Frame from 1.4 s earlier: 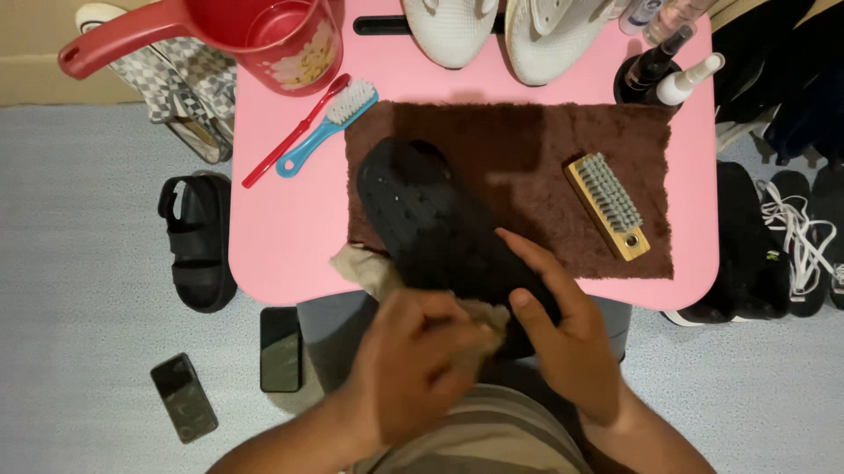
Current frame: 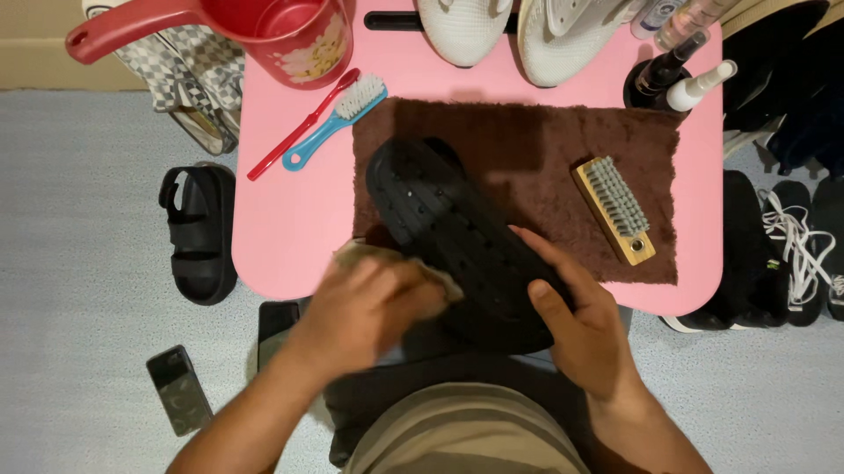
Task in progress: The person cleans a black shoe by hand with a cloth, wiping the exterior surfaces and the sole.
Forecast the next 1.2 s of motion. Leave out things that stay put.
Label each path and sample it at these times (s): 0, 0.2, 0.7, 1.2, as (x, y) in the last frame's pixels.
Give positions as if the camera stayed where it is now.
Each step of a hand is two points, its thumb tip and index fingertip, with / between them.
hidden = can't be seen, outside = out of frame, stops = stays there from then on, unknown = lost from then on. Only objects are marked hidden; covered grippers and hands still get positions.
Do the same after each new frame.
beige cleaning cloth: (402, 274) (375, 259) (377, 259) (398, 230)
left hand: (417, 308)/(441, 289) (356, 237)/(380, 212) (362, 225)/(374, 217) (406, 200)/(415, 188)
right hand: (532, 278)/(522, 235) (524, 285)/(516, 239) (530, 285)/(519, 239) (504, 307)/(499, 257)

